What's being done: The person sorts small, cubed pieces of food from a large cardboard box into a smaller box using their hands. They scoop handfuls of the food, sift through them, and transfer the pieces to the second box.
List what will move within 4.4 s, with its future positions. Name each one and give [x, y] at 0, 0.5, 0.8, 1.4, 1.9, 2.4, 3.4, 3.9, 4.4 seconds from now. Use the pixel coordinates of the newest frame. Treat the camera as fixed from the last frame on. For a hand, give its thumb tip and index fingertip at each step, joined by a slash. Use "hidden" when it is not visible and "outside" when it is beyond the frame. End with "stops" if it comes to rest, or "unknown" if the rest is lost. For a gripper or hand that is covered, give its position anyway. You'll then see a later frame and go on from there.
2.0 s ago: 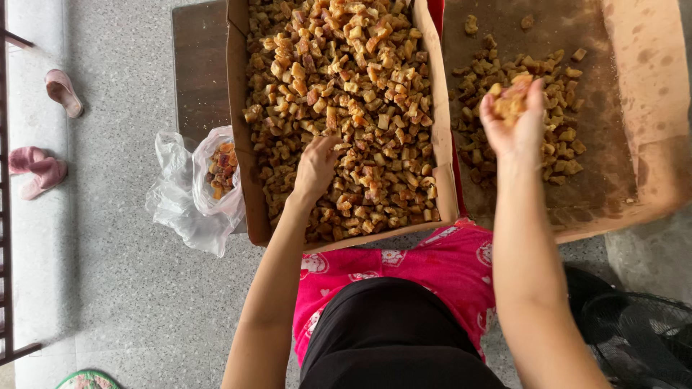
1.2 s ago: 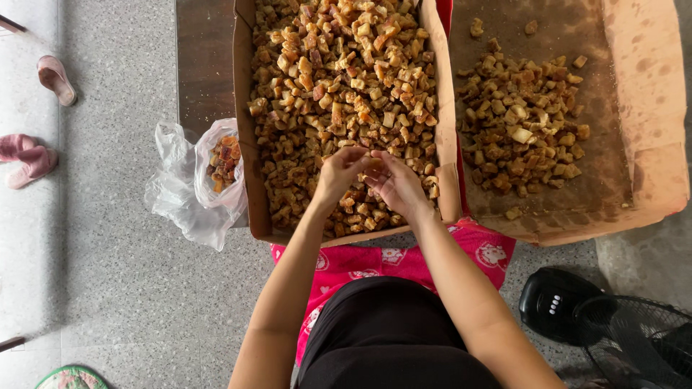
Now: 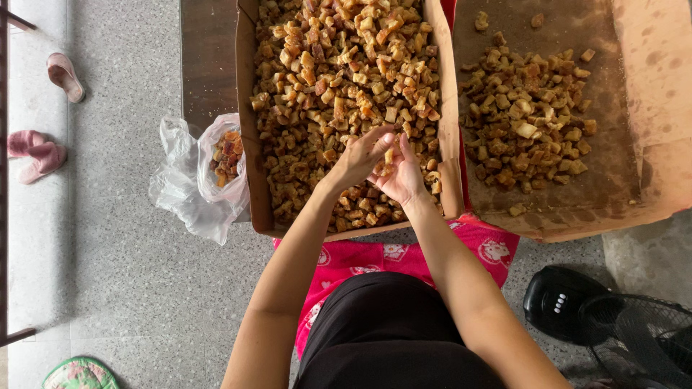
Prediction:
handful of fried food cubes: [389, 162] [390, 161] [397, 162] [391, 162] [389, 160] [389, 165] [386, 165] [378, 177] [386, 169]
left hand: [390, 138]/[394, 128] [381, 226]/[371, 184] [361, 231]/[365, 201] [377, 144]/[389, 139] [368, 126]/[377, 113] [380, 144]/[388, 136] [367, 149]/[365, 149] [373, 148]/[362, 149] [374, 144]/[377, 138]
right hand: [404, 136]/[382, 142] [417, 135]/[390, 131] [421, 136]/[399, 134] [412, 138]/[386, 134] [408, 141]/[386, 134] [401, 144]/[382, 142] [399, 143]/[380, 139] [382, 152]/[364, 151] [393, 150]/[381, 144]

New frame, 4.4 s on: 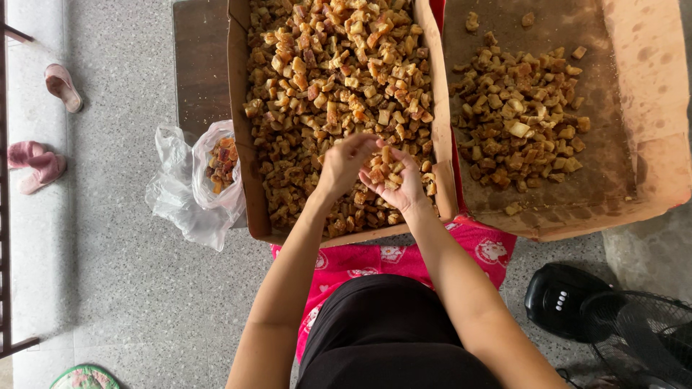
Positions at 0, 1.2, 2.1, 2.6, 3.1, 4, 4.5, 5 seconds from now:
handful of fried food cubes: hidden [333, 163] [380, 162] [384, 162] [388, 162] [375, 174] stops
left hand: [373, 145]/[375, 138] [340, 163]/[339, 151] [313, 181]/[298, 166] [353, 170]/[351, 162] [374, 140]/[376, 126] [358, 139]/[360, 143] [371, 150]/[370, 145] [347, 134]/[358, 145]
right hand: [392, 151]/[379, 145] [384, 145]/[373, 146] [406, 139]/[375, 135] [410, 139]/[381, 136] [415, 140]/[382, 135] [376, 163]/[365, 158] [379, 157]/[371, 159] [378, 161]/[370, 153]

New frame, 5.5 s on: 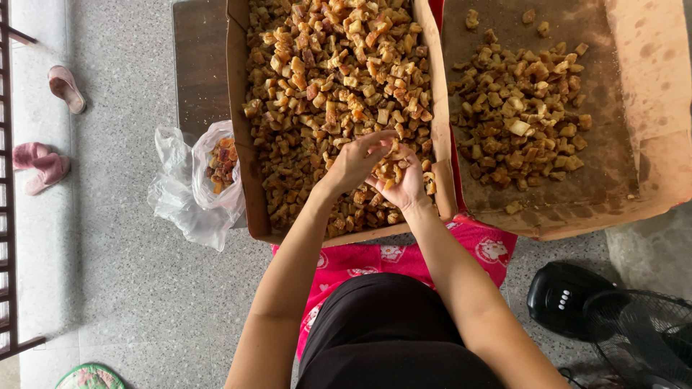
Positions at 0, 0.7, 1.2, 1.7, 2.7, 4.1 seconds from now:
handful of fried food cubes: [390, 166] [392, 161] [395, 161] [397, 159] [525, 95] hidden
left hand: [387, 149]/[393, 134] [382, 149]/[380, 134] [377, 156]/[385, 148] [369, 176]/[369, 172] [343, 180]/[351, 156] [363, 157]/[366, 164]
right hand: [400, 145]/[382, 141] [402, 144]/[386, 137] [404, 145]/[388, 134] [406, 144]/[394, 138] [541, 67]/[541, 67] [375, 157]/[370, 172]

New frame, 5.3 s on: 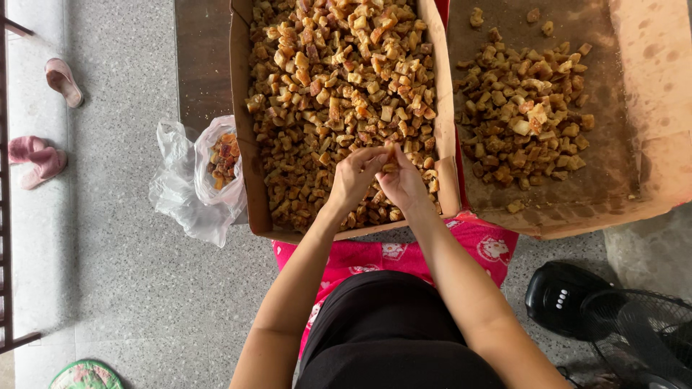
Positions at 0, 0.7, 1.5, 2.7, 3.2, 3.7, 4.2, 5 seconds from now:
handful of fried food cubes: [388, 160] [391, 177] [398, 158] [398, 159] [411, 150] [404, 148] [402, 151] [545, 90]
left hand: [381, 157]/[383, 149] [387, 175]/[392, 163] [375, 114]/[349, 70] [396, 136]/[398, 116] [372, 171]/[365, 140] [358, 165]/[357, 158] [372, 133]/[385, 121] [373, 185]/[384, 173]
right hand: [399, 142]/[391, 144] [394, 151]/[385, 150] [413, 140]/[399, 140] [422, 139]/[392, 139] [450, 136]/[417, 127] [447, 132]/[410, 123] [423, 135]/[405, 131] [528, 92]/[556, 68]

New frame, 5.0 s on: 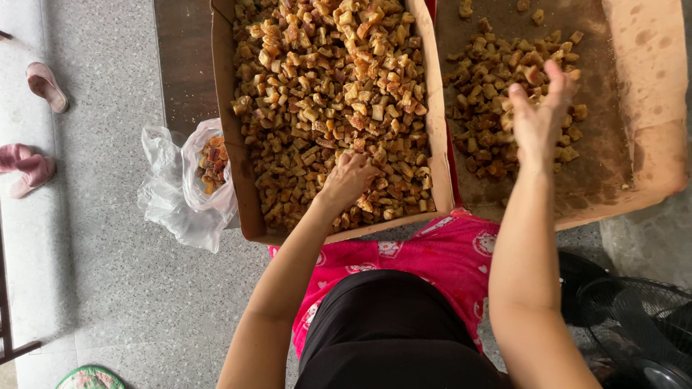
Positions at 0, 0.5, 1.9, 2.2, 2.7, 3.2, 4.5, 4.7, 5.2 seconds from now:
handful of fried food cubes: hidden [366, 159] [385, 164] [384, 156] [417, 143] [414, 136] [369, 168] [375, 168] [386, 158]
left hand: [365, 183]/[376, 170] [365, 166]/[370, 141] [394, 150]/[403, 138] [385, 124]/[396, 113] [358, 129]/[365, 122] [349, 165]/[346, 151] [366, 145]/[363, 146] [372, 148]/[369, 146] [364, 142]/[362, 134]
right hand: [516, 85]/[544, 60] [389, 130]/[363, 144] [407, 131]/[383, 134] [404, 132]/[380, 134] [439, 119]/[424, 116] [437, 117]/[422, 110] [377, 146]/[365, 149] [380, 142]/[372, 151] [403, 137]/[390, 134]

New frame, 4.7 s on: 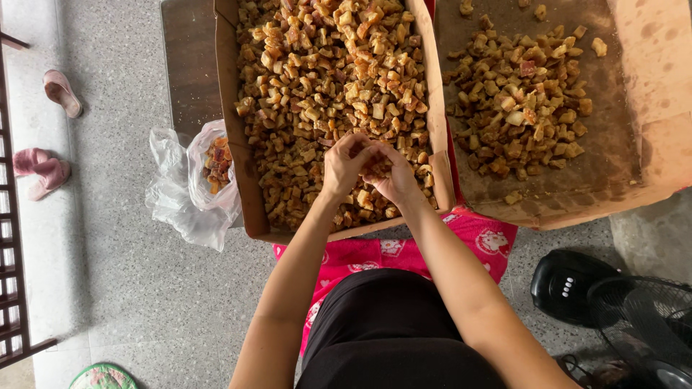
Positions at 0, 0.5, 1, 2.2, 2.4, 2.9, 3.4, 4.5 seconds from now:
handful of fried food cubes: [376, 166] [386, 156] [406, 143] hidden hidden hidden hidden hidden
handful of fried food cubes: hidden hidden hidden hidden hidden [389, 164] [381, 150] [379, 153]
left hand: [372, 147]/[370, 145] [364, 141]/[362, 133] [327, 142]/[327, 129] [365, 203]/[356, 166] [366, 189]/[362, 159] [379, 162]/[402, 152] [356, 145]/[357, 124] [349, 135]/[356, 129]
right hand: [381, 140]/[372, 149] [403, 135]/[391, 132] [429, 117]/[412, 119] [388, 136]/[382, 134] [396, 135]/[386, 135] [414, 129]/[387, 131] [413, 128]/[379, 127] [392, 140]/[379, 127]

